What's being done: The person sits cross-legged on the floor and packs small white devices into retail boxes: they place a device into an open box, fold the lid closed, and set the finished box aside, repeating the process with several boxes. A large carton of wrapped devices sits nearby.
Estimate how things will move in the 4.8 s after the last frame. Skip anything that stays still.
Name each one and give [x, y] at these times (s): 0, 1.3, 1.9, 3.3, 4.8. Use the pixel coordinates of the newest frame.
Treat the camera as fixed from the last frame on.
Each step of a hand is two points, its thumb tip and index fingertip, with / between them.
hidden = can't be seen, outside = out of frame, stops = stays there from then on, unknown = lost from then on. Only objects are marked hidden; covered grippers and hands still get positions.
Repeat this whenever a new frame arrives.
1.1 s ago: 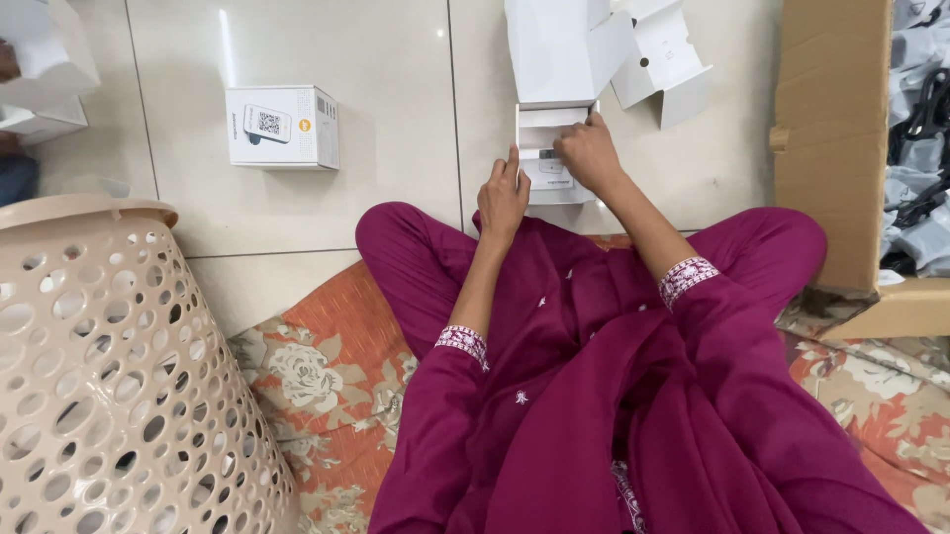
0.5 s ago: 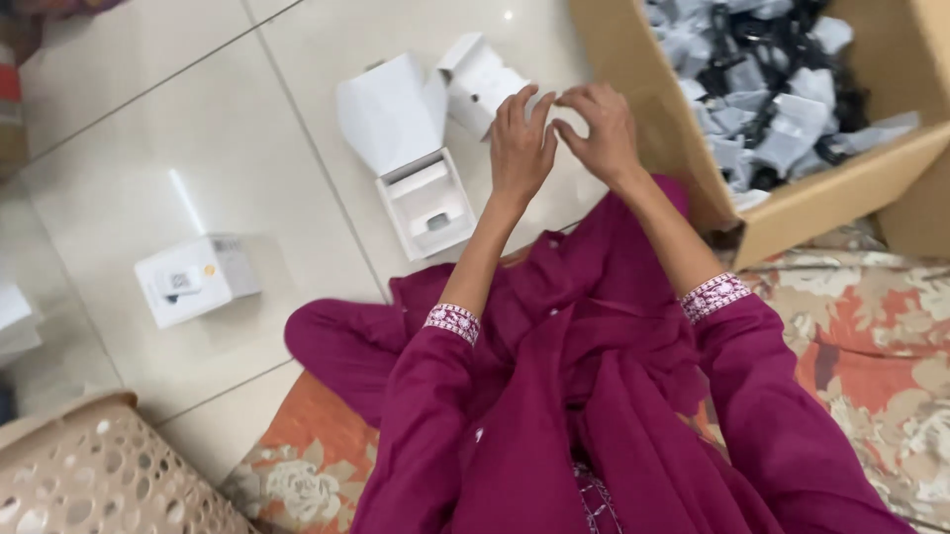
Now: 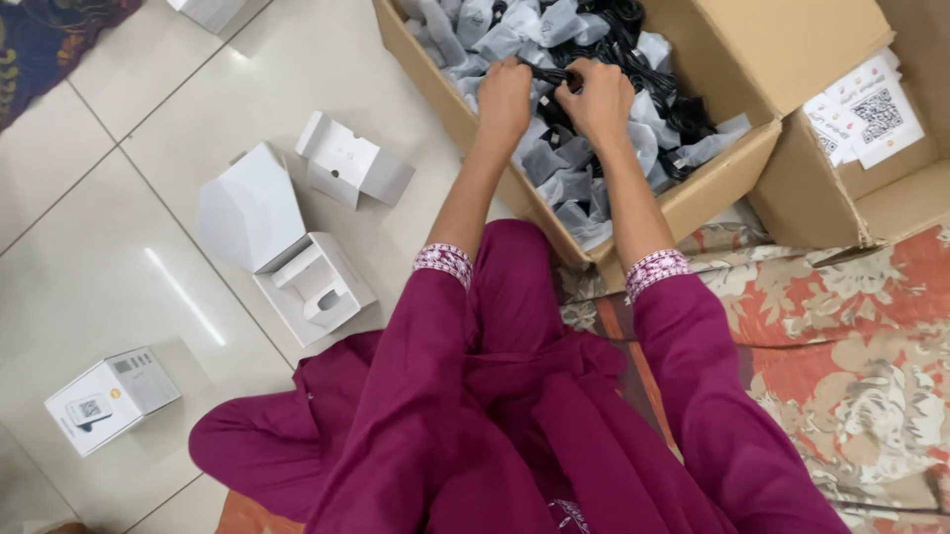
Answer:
plastic-wrapped power adapter with black cable: [537, 74] [298, 297] [289, 294] [332, 287] [308, 267]
left hand: [519, 90]/[524, 84] [284, 308]/[287, 299] [314, 313]/[300, 292] [306, 280]/[306, 276] [304, 279]/[307, 274]
right hand: [559, 88]/[568, 75] [343, 256]/[346, 248] [262, 294]/[274, 288] [337, 317]/[316, 296] [321, 270]/[297, 254]

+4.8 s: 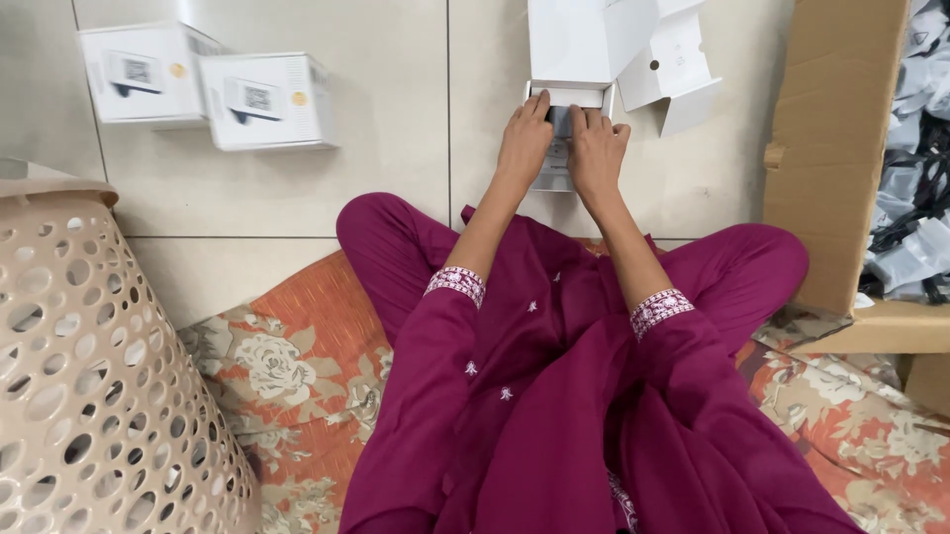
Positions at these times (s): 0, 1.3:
left hand: [537, 135]/[541, 133] [525, 128]/[542, 110]
right hand: [573, 141]/[574, 110] [630, 115]/[670, 77]

